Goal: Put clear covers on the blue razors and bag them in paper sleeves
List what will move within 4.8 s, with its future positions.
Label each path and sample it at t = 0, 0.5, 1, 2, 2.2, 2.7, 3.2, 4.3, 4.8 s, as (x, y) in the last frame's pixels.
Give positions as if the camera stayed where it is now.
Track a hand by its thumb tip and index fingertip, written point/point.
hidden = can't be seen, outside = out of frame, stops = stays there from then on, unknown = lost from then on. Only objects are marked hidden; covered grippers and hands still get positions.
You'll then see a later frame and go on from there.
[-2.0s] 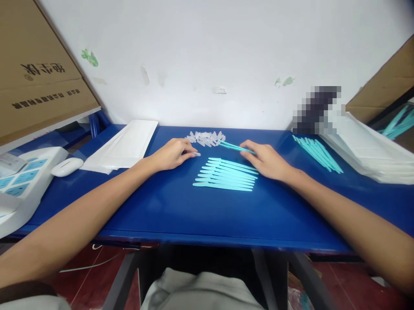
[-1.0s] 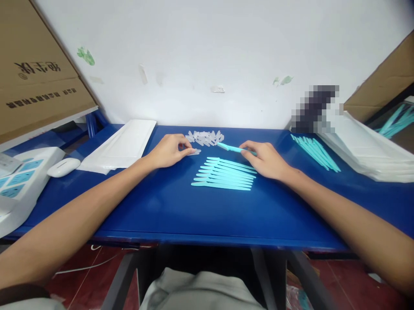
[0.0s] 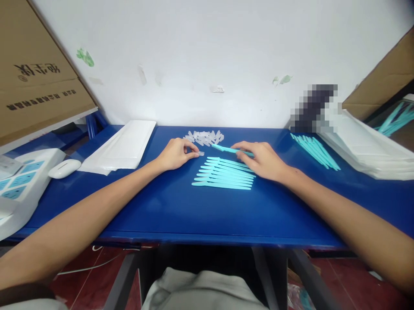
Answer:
pair of blue razors: (232, 151) (224, 154) (223, 152) (222, 148) (220, 148) (221, 146) (221, 142) (242, 150) (228, 148)
clear razor cover: (200, 154) (204, 155) (206, 153) (209, 150) (208, 150) (210, 146) (210, 142) (225, 145) (225, 147)
left hand: (199, 155)/(199, 155) (203, 156)/(203, 155) (205, 155)/(205, 153) (208, 152)/(205, 149) (209, 145)/(208, 148) (209, 141)/(201, 152) (208, 138)/(201, 149) (203, 148)/(206, 148) (198, 146)/(204, 145)
right hand: (238, 153)/(230, 150) (234, 155)/(224, 154) (232, 154)/(223, 154) (218, 150)/(215, 150) (219, 147)/(215, 148) (221, 142)/(216, 148) (220, 141)/(214, 145) (241, 154)/(244, 152) (229, 164)/(232, 165)

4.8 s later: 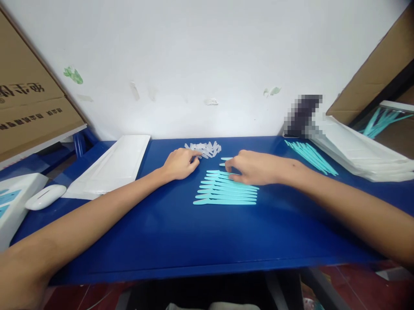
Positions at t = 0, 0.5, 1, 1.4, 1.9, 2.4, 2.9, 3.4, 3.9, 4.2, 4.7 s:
pair of blue razors: (231, 176) (231, 173) (235, 167) (240, 157) (241, 157) (243, 153) (234, 165) (231, 168) (227, 171) (226, 170) (238, 164)
clear razor cover: hidden hidden (206, 159) (204, 163) (204, 163) (207, 167) (208, 167) (210, 168) (213, 169) (214, 169) (224, 165)
left hand: (196, 160)/(202, 157) (195, 160)/(203, 158) (196, 160)/(205, 160) (197, 163)/(207, 160) (200, 158)/(207, 151) (206, 168)/(207, 167) (208, 168)/(206, 167) (210, 170)/(209, 169) (214, 172)/(211, 170) (216, 171)/(214, 162) (181, 148)/(185, 144)
right hand: (230, 177)/(234, 178) (228, 174)/(229, 176) (232, 167)/(232, 169) (237, 156)/(236, 157) (242, 161)/(237, 158) (245, 154)/(237, 149) (237, 168)/(226, 163) (235, 170)/(225, 167) (226, 171)/(218, 170) (224, 169)/(217, 168) (241, 160)/(240, 159)

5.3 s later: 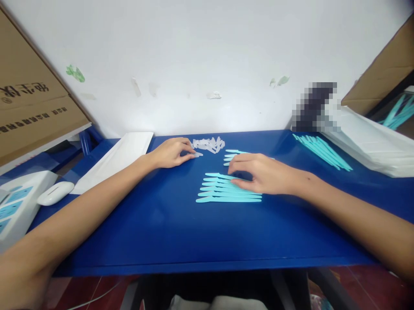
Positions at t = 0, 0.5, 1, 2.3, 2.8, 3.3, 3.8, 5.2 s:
pair of blue razors: (230, 180) (230, 181) (236, 178) (243, 155) (244, 154) (248, 151) (253, 150) (235, 169)
clear razor cover: (198, 155) (206, 157) (206, 158) (204, 160) (202, 163) (204, 166) (206, 168) (215, 170)
left hand: (195, 157)/(198, 156) (204, 160)/(203, 158) (206, 161)/(205, 157) (204, 160)/(208, 164) (198, 163)/(203, 168) (202, 163)/(209, 166) (207, 168)/(208, 167) (217, 173)/(215, 170)
right hand: (233, 180)/(230, 179) (233, 180)/(226, 182) (239, 179)/(228, 174) (243, 159)/(239, 155) (245, 157)/(238, 155) (250, 153)/(244, 151) (245, 161)/(244, 155) (234, 171)/(227, 170)

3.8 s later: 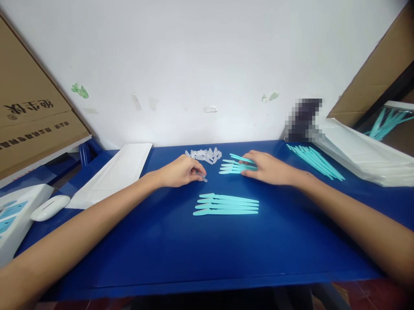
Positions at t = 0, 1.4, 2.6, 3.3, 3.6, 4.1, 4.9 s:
pair of blue razors: (248, 161) (231, 180) (230, 176) (232, 179) (246, 162) (243, 166) (241, 166)
clear razor cover: (204, 179) (212, 181) (213, 170) (215, 175) (230, 157) (229, 161) (225, 163)
left hand: (204, 180)/(206, 179) (214, 184)/(212, 181) (216, 174)/(217, 173) (218, 178)/(213, 186) (199, 173)/(201, 171) (193, 166)/(188, 174) (193, 168)/(195, 164)
right hand: (241, 172)/(240, 166) (231, 182)/(224, 181) (228, 176)/(220, 175) (228, 180)/(222, 183) (244, 161)/(240, 162) (241, 167)/(238, 166) (248, 172)/(233, 163)

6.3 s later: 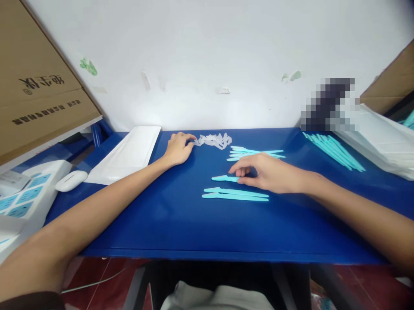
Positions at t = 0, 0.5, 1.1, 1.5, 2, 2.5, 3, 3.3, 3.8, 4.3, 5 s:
pair of blue razors: (238, 179) (240, 164) (247, 151) (251, 146) (248, 145) (248, 147) (249, 144) (241, 150) (244, 151) (243, 153) (248, 161)
clear razor cover: (196, 143) (196, 147) (210, 155) (212, 158) (207, 149) (205, 150) (213, 152) (224, 156) (223, 156) (224, 163) (224, 163)
left hand: (191, 144)/(196, 140) (196, 146)/(197, 146) (211, 155)/(211, 157) (213, 159)/(214, 158) (211, 150)/(215, 149) (203, 151)/(213, 147) (217, 157)/(215, 158) (223, 161)/(223, 162) (224, 160)/(221, 155) (225, 166)/(223, 166) (220, 162)/(223, 163)
right hand: (239, 181)/(231, 178) (241, 166)/(235, 167) (247, 155)/(242, 157) (243, 159)/(245, 153) (249, 150)/(242, 150) (247, 151)/(242, 150) (248, 148)/(239, 150) (230, 157)/(231, 156) (233, 154)/(234, 158) (242, 159)/(240, 156) (248, 161)/(235, 160)

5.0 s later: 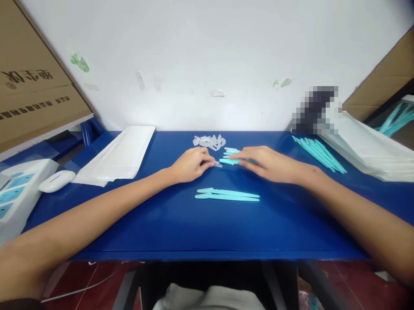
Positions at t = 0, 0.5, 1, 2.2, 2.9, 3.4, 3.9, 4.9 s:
pair of blue razors: (241, 163) (238, 164) (240, 164) (238, 164) (236, 165) (236, 172) (237, 152) (250, 157)
clear razor cover: (218, 164) (218, 164) (218, 163) (216, 165) (217, 162) (219, 168) (218, 147) (230, 153)
left hand: (214, 163)/(217, 165) (214, 163)/(217, 164) (213, 164)/(217, 164) (217, 167)/(219, 166) (215, 158)/(207, 168) (218, 167)/(206, 173) (214, 151)/(208, 161) (196, 149)/(201, 149)
right hand: (241, 162)/(228, 161) (240, 164)/(226, 162) (241, 165)/(228, 161) (234, 166)/(226, 163) (229, 169)/(225, 171) (226, 175)/(224, 178) (235, 157)/(228, 156) (225, 191)/(222, 185)

